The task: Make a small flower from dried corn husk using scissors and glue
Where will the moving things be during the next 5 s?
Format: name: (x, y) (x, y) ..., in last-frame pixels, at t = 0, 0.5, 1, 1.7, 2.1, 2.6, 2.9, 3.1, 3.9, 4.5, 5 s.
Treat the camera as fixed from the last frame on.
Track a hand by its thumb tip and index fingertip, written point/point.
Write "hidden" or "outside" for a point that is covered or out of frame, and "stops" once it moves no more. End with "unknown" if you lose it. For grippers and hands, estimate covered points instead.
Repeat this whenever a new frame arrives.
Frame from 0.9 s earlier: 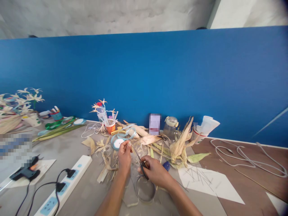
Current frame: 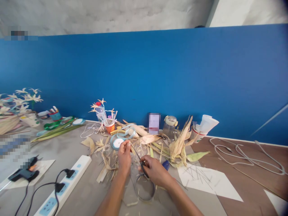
black-handled scissors: (141, 162) (142, 161) (152, 150) (150, 155) (150, 157) (152, 160) stops
small corn husk flower piece: (129, 144) (128, 144) (138, 151) (142, 154) (142, 155) (144, 156) (144, 157) (144, 152) (146, 149) (157, 146) (158, 146)
left hand: (130, 143)/(130, 142) (129, 143)/(130, 142) (137, 146)/(137, 144) (142, 148)/(141, 147) (142, 148)/(141, 147) (144, 150)/(143, 148) (144, 150)/(144, 148) (141, 148)/(139, 147) (146, 151)/(144, 153) (129, 156)/(126, 162) (126, 158)/(125, 163)
right hand: (140, 168)/(140, 165) (142, 168)/(141, 165) (153, 153)/(154, 144) (151, 157)/(151, 148) (152, 158)/(152, 151) (147, 154)/(145, 158) (160, 146)/(156, 145) (158, 146)/(157, 151) (151, 149)/(149, 151) (159, 146)/(156, 148) (160, 145)/(157, 147)

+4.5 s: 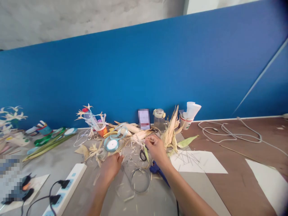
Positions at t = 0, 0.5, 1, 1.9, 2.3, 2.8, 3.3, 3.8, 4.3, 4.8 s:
small corn husk flower piece: (145, 141) (147, 140) (147, 140) (140, 145) (142, 148) (142, 147) (138, 144) (138, 144) (140, 145) (133, 141)
left hand: (124, 155)/(121, 161) (121, 158)/(121, 162) (126, 150)/(125, 153) (141, 150)/(140, 147) (143, 152)/(144, 152) (142, 150)/(142, 152) (139, 147)/(138, 148) (139, 146)/(139, 147) (141, 148)/(142, 150) (133, 144)/(134, 146)
right hand: (147, 140)/(146, 142) (148, 139)/(146, 141) (147, 140)/(146, 142) (145, 145)/(144, 147) (148, 148)/(145, 149) (146, 147)/(145, 140) (149, 136)/(148, 138) (143, 144)/(141, 143) (143, 145)/(142, 149) (145, 151)/(145, 145)

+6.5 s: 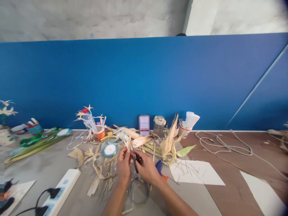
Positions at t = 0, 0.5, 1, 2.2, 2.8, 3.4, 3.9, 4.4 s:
right hand: (136, 161)/(131, 154) (136, 160)/(132, 154) (136, 160)/(132, 153) (137, 156)/(136, 149) (135, 163)/(133, 155) stops

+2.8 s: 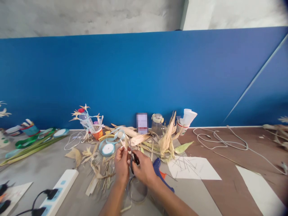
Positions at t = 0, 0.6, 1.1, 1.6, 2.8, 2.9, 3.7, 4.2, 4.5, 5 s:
black-handled scissors: (132, 155) (132, 156) (132, 155) (131, 155) (143, 152) (144, 152) (146, 147) (142, 149) (146, 149) (149, 155)
small corn husk flower piece: (126, 143) (126, 144) (127, 143) (127, 143) (127, 145) (128, 145) (130, 146) stops
right hand: (133, 162)/(130, 154) (133, 162)/(129, 153) (133, 161)/(129, 152) (134, 161)/(129, 152) (141, 156)/(137, 151) (143, 157)/(139, 153) (141, 146)/(141, 141) (139, 150)/(138, 146) (141, 152)/(139, 148) (147, 159)/(145, 157)

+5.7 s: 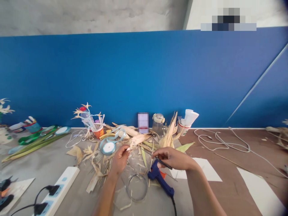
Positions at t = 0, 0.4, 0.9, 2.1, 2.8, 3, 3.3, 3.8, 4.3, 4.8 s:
black-handled scissors: (157, 158) (158, 161) (160, 161) (163, 162) (163, 163) (163, 164) stops
small corn husk flower piece: (130, 148) (132, 149) (134, 151) (137, 154) stops
right hand: (157, 165)/(153, 162) (160, 169)/(155, 165) (163, 170)/(158, 166) (168, 171)/(162, 171) (169, 172)/(162, 169) (168, 172)/(161, 170) (169, 172)/(161, 169) (169, 169)/(163, 169) (169, 172)/(162, 168) (169, 173)/(162, 170)

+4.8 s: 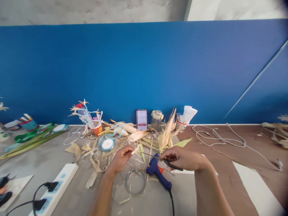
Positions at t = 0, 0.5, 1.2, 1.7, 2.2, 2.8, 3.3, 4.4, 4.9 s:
black-handled scissors: (163, 160) (162, 160) (162, 158) (163, 156) (163, 157) (162, 157) (151, 146) (134, 154) (130, 163)
small corn husk flower piece: (135, 150) (136, 151) (136, 151) (135, 150) (136, 152) (136, 152) (129, 140) (122, 139) (126, 140)
left hand: (133, 152)/(134, 154) (134, 153)/(135, 155) (134, 153)/(134, 155) (132, 154)/(133, 154) (135, 156)/(135, 156) (135, 155)/(135, 155) (129, 145)/(129, 145) (125, 143)/(122, 142) (128, 145)/(127, 144)
right hand: (167, 168)/(161, 165) (166, 168)/(160, 165) (167, 164)/(161, 163) (165, 160)/(161, 158) (165, 164)/(159, 160) (164, 163)/(159, 159) (147, 146)/(146, 146) (133, 156)/(134, 154) (134, 164)/(134, 159)

